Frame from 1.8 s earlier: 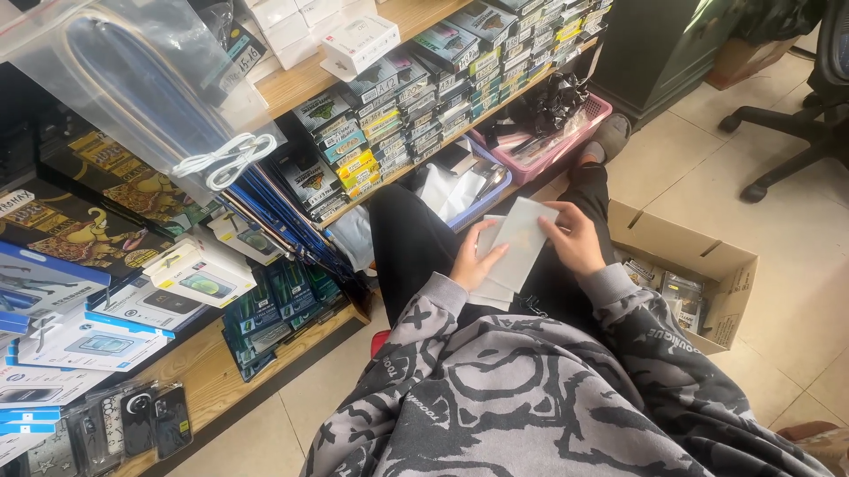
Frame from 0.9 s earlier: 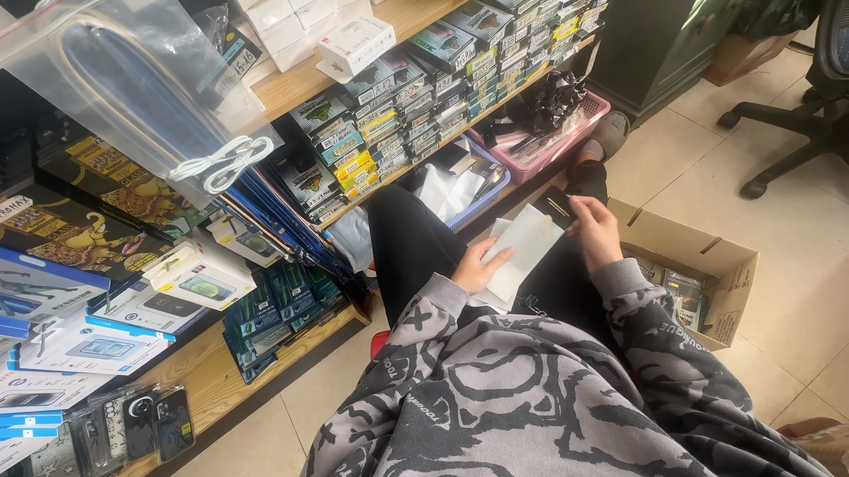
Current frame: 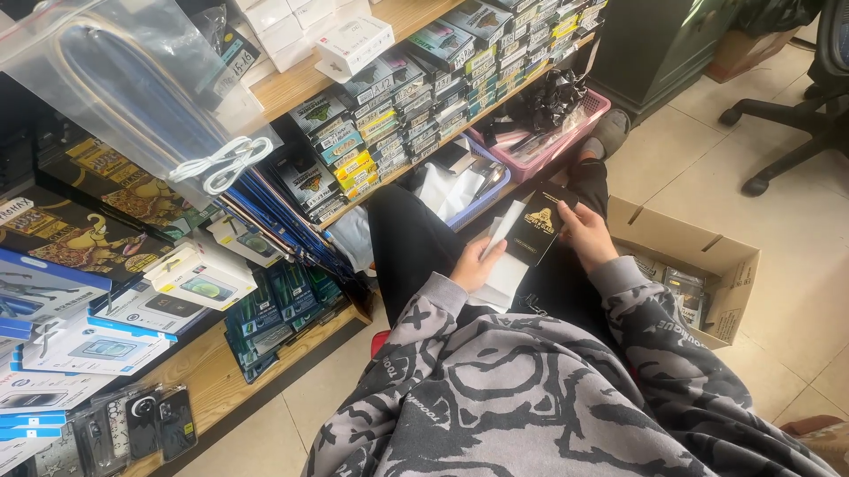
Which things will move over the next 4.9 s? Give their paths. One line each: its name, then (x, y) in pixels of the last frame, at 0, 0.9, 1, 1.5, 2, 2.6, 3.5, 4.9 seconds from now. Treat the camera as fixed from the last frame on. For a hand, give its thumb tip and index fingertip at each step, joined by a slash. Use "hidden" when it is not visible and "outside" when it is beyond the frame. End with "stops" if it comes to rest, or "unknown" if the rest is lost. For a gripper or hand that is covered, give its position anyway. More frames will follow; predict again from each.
black screen protector with gold logo: (537, 227) (537, 223) (535, 225) (529, 218) (534, 225) (526, 213) (519, 209) (536, 227)
translucent white protective sleeve: (501, 231) (499, 229) (501, 231) (494, 228) (498, 229) (489, 224) (485, 221) (500, 231)
left hand: (507, 241)/(506, 257) (501, 238)/(503, 251) (504, 238)/(505, 254) (495, 236)/(499, 247) (501, 237)/(503, 251) (492, 233)/(496, 247) (487, 231)/(492, 246) (503, 240)/(505, 254)
right hand: (560, 202)/(557, 210) (528, 223)/(515, 203) (546, 209)/(542, 182) (510, 252)/(496, 235) (544, 214)/(550, 181) (518, 243)/(506, 241) (519, 252)/(507, 251) (552, 208)/(556, 179)

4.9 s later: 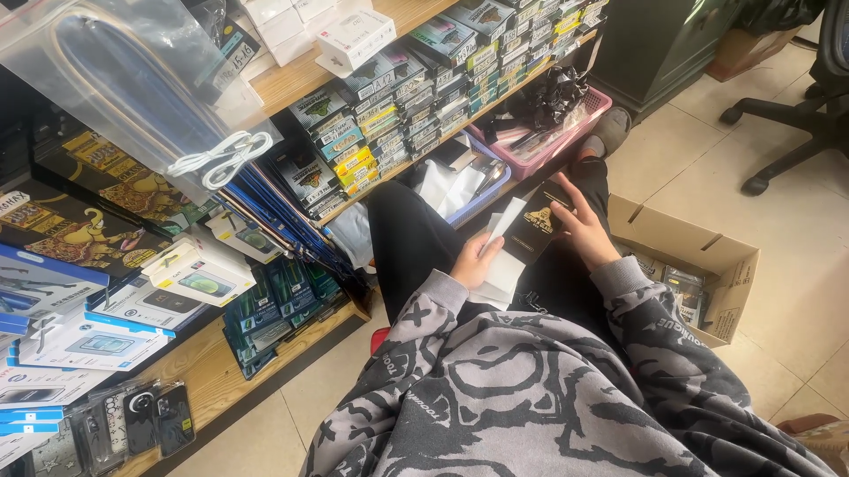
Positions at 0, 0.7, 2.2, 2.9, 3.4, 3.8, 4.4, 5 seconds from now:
black screen protector with gold logo: (537, 224) (535, 220) (527, 212) (535, 219) (523, 207) (534, 219) stops
right hand: (553, 205)/(558, 176) (531, 219)/(525, 197) (515, 241)/(500, 228) (551, 209)/(563, 173) (515, 257)/(500, 251) (540, 215)/(544, 181) (531, 224)/(524, 196) (538, 209)/(538, 209)

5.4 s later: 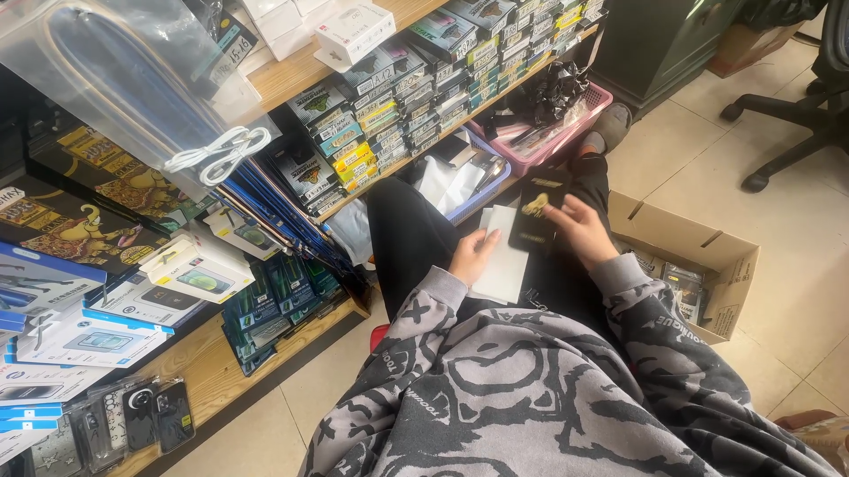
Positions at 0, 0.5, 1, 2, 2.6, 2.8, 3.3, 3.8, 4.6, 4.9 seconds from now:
black screen protector with gold logo: (537, 209) (562, 185) (538, 206) hidden hidden hidden hidden hidden hidden hidden
translucent white protective sleeve: (501, 249) (512, 256) (511, 257) (586, 196) hidden hidden hidden hidden hidden hidden
translucent white protective sleeve: hidden hidden hidden (493, 245) (496, 247) (498, 248) (496, 248) (498, 248) (503, 253) (509, 232)
black screen protector with gold logo: hidden hidden hidden hidden hidden hidden hidden hidden (507, 250) (511, 228)
left hand: (501, 231)/(503, 237) (511, 239)/(510, 243) (511, 236)/(507, 237) (486, 229)/(489, 215) (493, 235)/(494, 224) (494, 236)/(495, 224) (493, 235)/(494, 225) (495, 235)/(496, 225) (506, 242)/(502, 224) (506, 238)/(493, 221)
right hand: (545, 207)/(563, 200) (564, 193)/(569, 187) (539, 215)/(552, 186) (630, 195)/(638, 177) (636, 291)/(641, 289) (622, 285)/(627, 284) (613, 281)/(619, 283) (615, 270)/(621, 271) (527, 225)/(526, 206) (539, 205)/(536, 191)

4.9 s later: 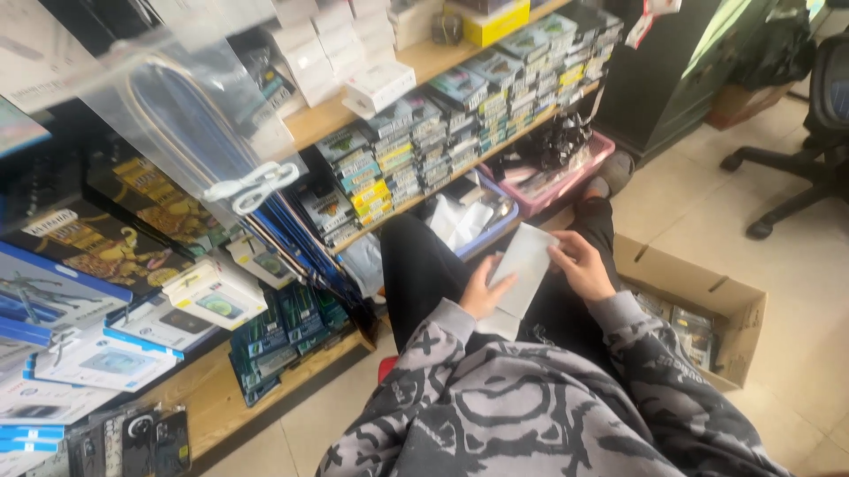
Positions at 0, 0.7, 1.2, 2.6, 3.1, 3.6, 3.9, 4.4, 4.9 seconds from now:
translucent white protective sleeve: (521, 270) (528, 284) (536, 278) (508, 258) (515, 261) (511, 258) (515, 260) (509, 257) (505, 256)
black screen protector with gold logo: (523, 268) (531, 281) (564, 240) (545, 250) (550, 260) (549, 253) (549, 258) (545, 250) (541, 248)
left hand: (517, 277)/(505, 260) (526, 282)/(523, 288) (530, 277)/(523, 290) (516, 269)/(511, 287) (522, 274)/(517, 290) (520, 270)/(517, 287) (523, 273)/(517, 289) (515, 270)/(513, 288) (512, 267)/(509, 286)
right hand: (550, 247)/(548, 234) (555, 247)/(550, 254) (568, 238)/(566, 250) (529, 268)/(516, 250) (564, 242)/(568, 213) (527, 271)/(513, 256) (556, 245)/(564, 212) (532, 266)/(520, 249) (535, 262)/(527, 238)

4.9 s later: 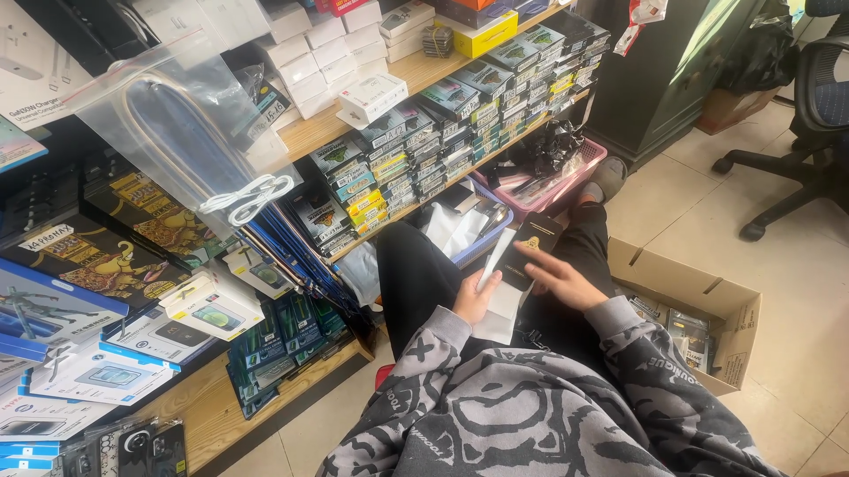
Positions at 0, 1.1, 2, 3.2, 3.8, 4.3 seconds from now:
right hand: (522, 264)/(515, 241) (538, 255)/(537, 224) (532, 256)/(528, 232) (513, 283)/(498, 271) (549, 245)/(556, 216) (515, 289)/(498, 282)

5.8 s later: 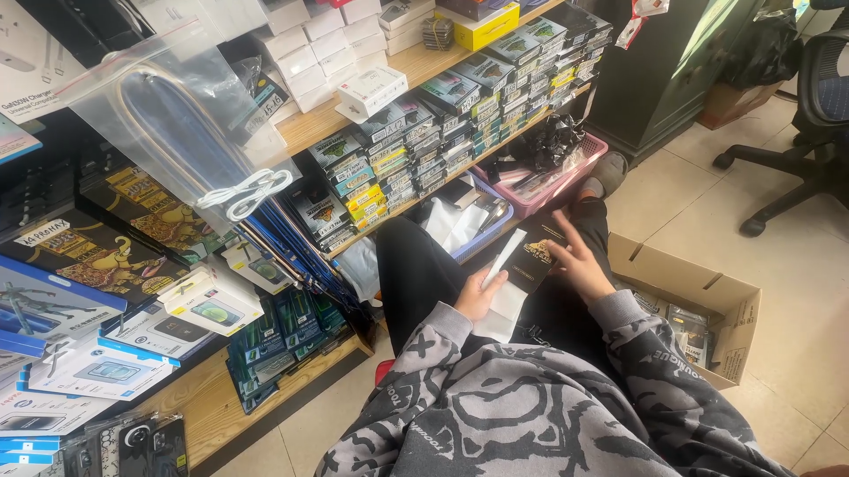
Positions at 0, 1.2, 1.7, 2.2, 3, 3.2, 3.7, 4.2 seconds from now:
translucent white protective sleeve: (503, 260) (512, 294) (510, 292) (511, 296) stops
black screen protector with gold logo: (537, 254) (568, 228) (557, 233) (554, 236) (551, 239) (549, 241) (549, 238) (557, 235)
right hand: (550, 243)/(557, 214) (574, 228)/(576, 227) (562, 235)/(563, 229) (562, 233)/(561, 229) (561, 233)/(557, 230) (556, 236)/(552, 234) (558, 235)/(555, 233) (562, 231)/(560, 229)

